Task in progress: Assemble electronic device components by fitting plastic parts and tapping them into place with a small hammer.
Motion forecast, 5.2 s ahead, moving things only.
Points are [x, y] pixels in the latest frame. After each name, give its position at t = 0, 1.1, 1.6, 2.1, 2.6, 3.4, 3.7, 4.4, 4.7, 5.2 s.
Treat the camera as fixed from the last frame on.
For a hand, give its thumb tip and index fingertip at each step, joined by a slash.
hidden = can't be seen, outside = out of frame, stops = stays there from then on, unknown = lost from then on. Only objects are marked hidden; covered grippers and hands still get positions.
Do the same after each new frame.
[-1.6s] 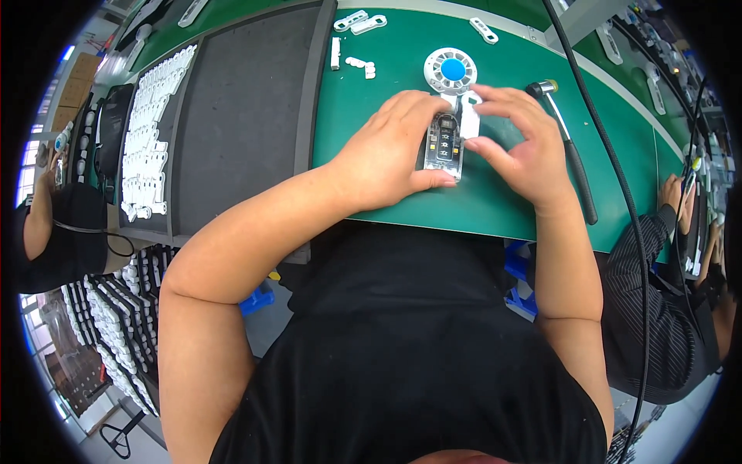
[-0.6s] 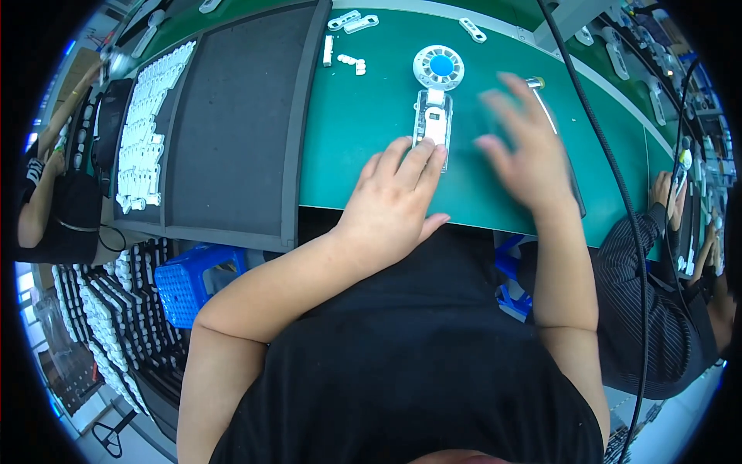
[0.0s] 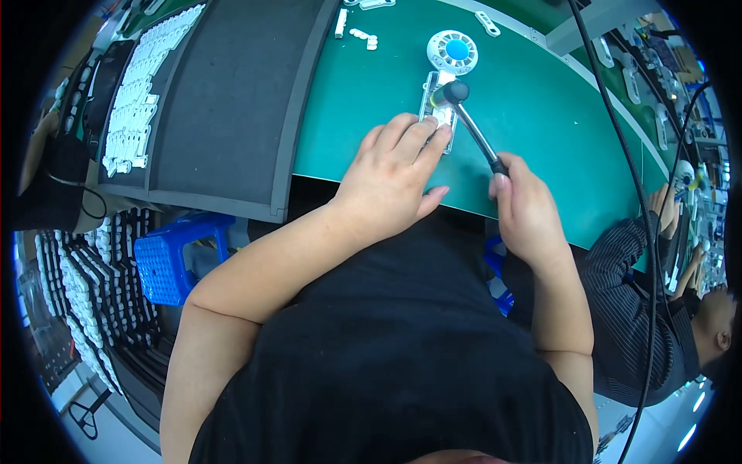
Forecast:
small mallet with black handle: [487, 151] [518, 143] [532, 140] [547, 140] stops
handheld fan with blue center: [443, 90] [451, 92] [462, 89] [471, 79] outside outside outside outside outside hidden
handheld fan with blue center: hidden hidden hidden hidden outside [438, 49] [428, 104] [418, 104] [418, 104] [428, 106]
white plastic button cover: hidden hidden hidden hidden hidden hidden hidden [262, 77] [394, 89] [467, 89]
left hand: [435, 188]/[448, 133] [439, 166]/[444, 119] [433, 159]/[434, 117] [433, 157]/[432, 106] [399, 3]/outside [389, 83]/[373, 55] [224, 82]/[218, 78] [238, 64]/[252, 67] [371, 76]/[385, 67] [404, 162]/[424, 99]
right hand: [498, 179]/[497, 163] [521, 166]/[516, 152] [535, 159]/[540, 142] [554, 120]/[573, 95] [474, 49]/[486, 29] [457, 53]/[486, 21] [444, 75]/[449, 39] [386, 112]/[385, 70] [394, 120]/[407, 66] [460, 113]/[478, 77]

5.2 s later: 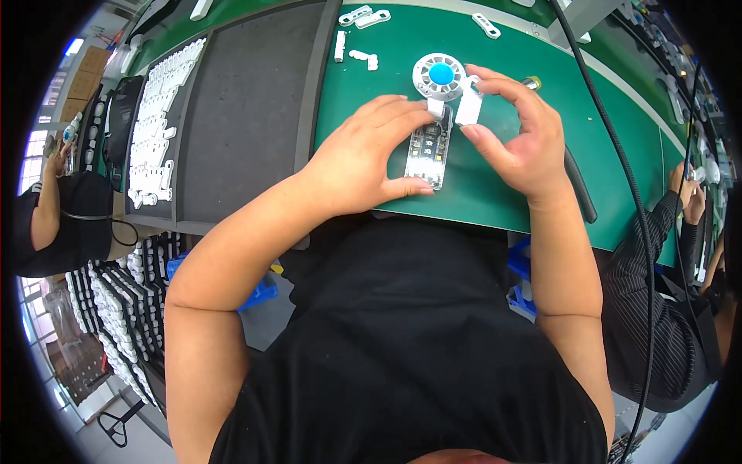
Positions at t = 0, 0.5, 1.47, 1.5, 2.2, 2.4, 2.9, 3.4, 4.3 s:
small mallet with black handle: [569, 157] [569, 157] [569, 157] [569, 157] [525, 162] [481, 179] [493, 176] [511, 170] [511, 159]
white plastic button cover: [470, 101] [470, 132] [433, 141] [433, 142] [434, 136] [436, 140] [435, 135] stops
left hand: [417, 179]/[429, 115] [430, 184]/[435, 124] [425, 184]/[432, 98] [423, 189]/[434, 105] [431, 220]/[441, 164] [434, 217]/[443, 160] [432, 215]/[443, 160] [433, 215]/[443, 161] [432, 206]/[442, 156]
right hand: [465, 126]/[478, 88] [467, 159]/[474, 124] [443, 160]/[437, 128] [445, 160]/[437, 129] [525, 178]/[518, 155] [493, 191]/[479, 158] [504, 193]/[491, 159] [517, 184]/[501, 155] [515, 175]/[498, 148]

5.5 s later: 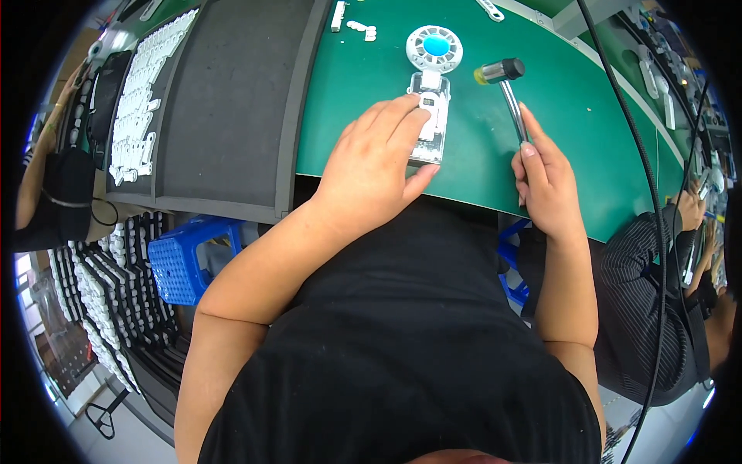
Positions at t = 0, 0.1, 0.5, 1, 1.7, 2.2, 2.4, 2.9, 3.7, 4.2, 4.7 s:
small mallet with black handle: [521, 130] [517, 130] [517, 129] [554, 124] [563, 137] stops
handheld fan with blue center: [430, 94] [427, 94] [428, 94] [430, 93] [426, 117] [428, 124] [430, 124] [429, 127] [427, 129] [439, 105] [441, 106]
white plastic button cover: [428, 115] [426, 115] [425, 112] [428, 115] [426, 153] [427, 159] [428, 159] [427, 162] [425, 164] [427, 138] [428, 140]
left hand: [426, 166]/[427, 118] [424, 166]/[425, 119] [424, 163]/[422, 123] [424, 167]/[427, 121] [428, 138]/[435, 120] [429, 142]/[435, 128] [431, 142]/[437, 128] [426, 145]/[433, 136] [425, 145]/[431, 139] [425, 152]/[437, 129] [426, 148]/[435, 129]
right hand: [526, 146]/[516, 109] [523, 146]/[513, 109] [525, 147]/[514, 112] [549, 106]/[551, 77] [415, 80]/[420, 23] [416, 83]/[419, 37] [417, 81]/[420, 36] [415, 89]/[418, 42] [415, 90]/[418, 43] [434, 61]/[449, 21] [433, 65]/[451, 21]

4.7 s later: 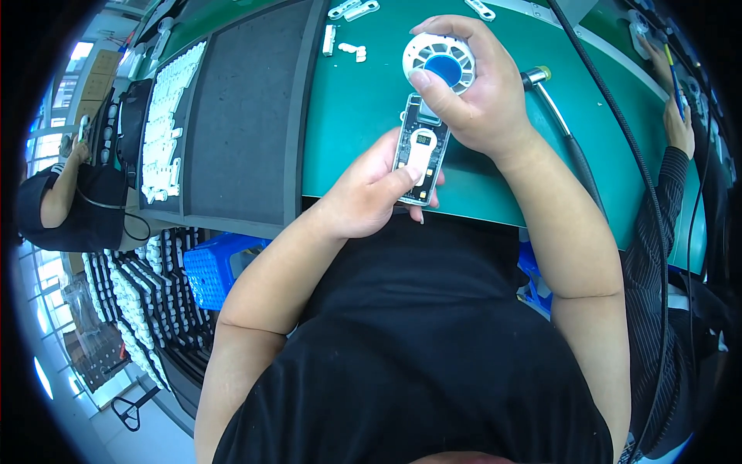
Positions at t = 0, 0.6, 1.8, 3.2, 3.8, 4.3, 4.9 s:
right hand: [412, 80]/[425, 32] [414, 79]/[429, 34] [417, 80]/[431, 33] [420, 76]/[421, 38] [415, 90]/[410, 64] [414, 95]/[406, 75] [421, 90]/[414, 79]

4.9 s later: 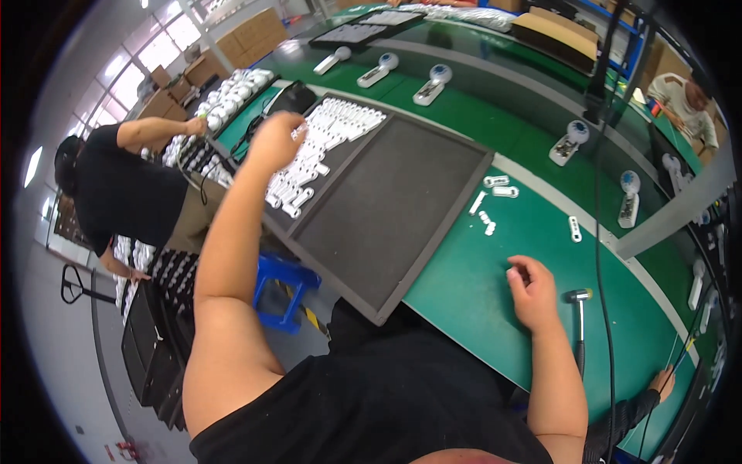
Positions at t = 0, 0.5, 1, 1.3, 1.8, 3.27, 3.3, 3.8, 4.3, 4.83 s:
handheld fan with blue center: [432, 85] [452, 92] [507, 142] [511, 270] [523, 284] [513, 287] stops
white plastic button cover: hidden hidden hidden hidden [312, 192] [313, 189] [324, 185] [506, 286] [547, 294] [534, 297]
left hand: [306, 124]/[304, 118] [439, 114]/[429, 103] [481, 160]/[465, 152] [465, 293]/[466, 263] [310, 198]/[300, 192] [321, 191]/[315, 194] [330, 194]/[327, 199] [498, 273]/[509, 295] [494, 325]/[515, 279] [490, 329]/[510, 286]
right hand: [511, 275]/[511, 264] [507, 280]/[507, 272] [519, 267]/[546, 236] [539, 263]/[553, 240] [543, 260]/[551, 239] [528, 278]/[533, 263] [524, 281]/[529, 265] [493, 306]/[511, 289] [541, 308]/[557, 290] [529, 312]/[543, 296]

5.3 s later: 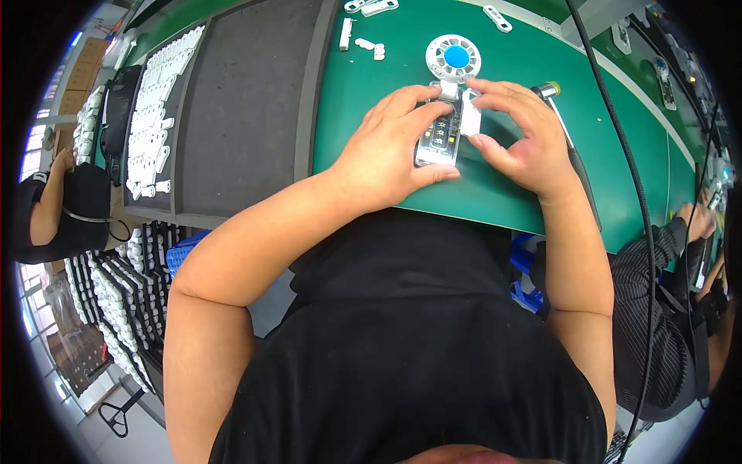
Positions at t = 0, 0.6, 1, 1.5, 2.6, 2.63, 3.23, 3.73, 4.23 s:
white plastic button cover: [471, 113] [475, 109] [476, 108] [477, 108] [460, 117] [457, 118] [447, 123] [449, 122] [505, 79]
left hand: [449, 175]/[442, 110] [442, 169]/[445, 107] [441, 168]/[448, 108] [430, 171]/[433, 127] [438, 174]/[438, 104] [436, 173]/[438, 100] [437, 172]/[438, 109] [437, 173]/[437, 119] [445, 161]/[425, 94]
right hand: [479, 135]/[478, 103] [477, 134]/[481, 100] [477, 130]/[482, 98] [483, 129]/[485, 98] [468, 138]/[471, 102] [465, 139]/[465, 104] [452, 145]/[450, 111] [453, 147]/[451, 113] [504, 93]/[513, 69]

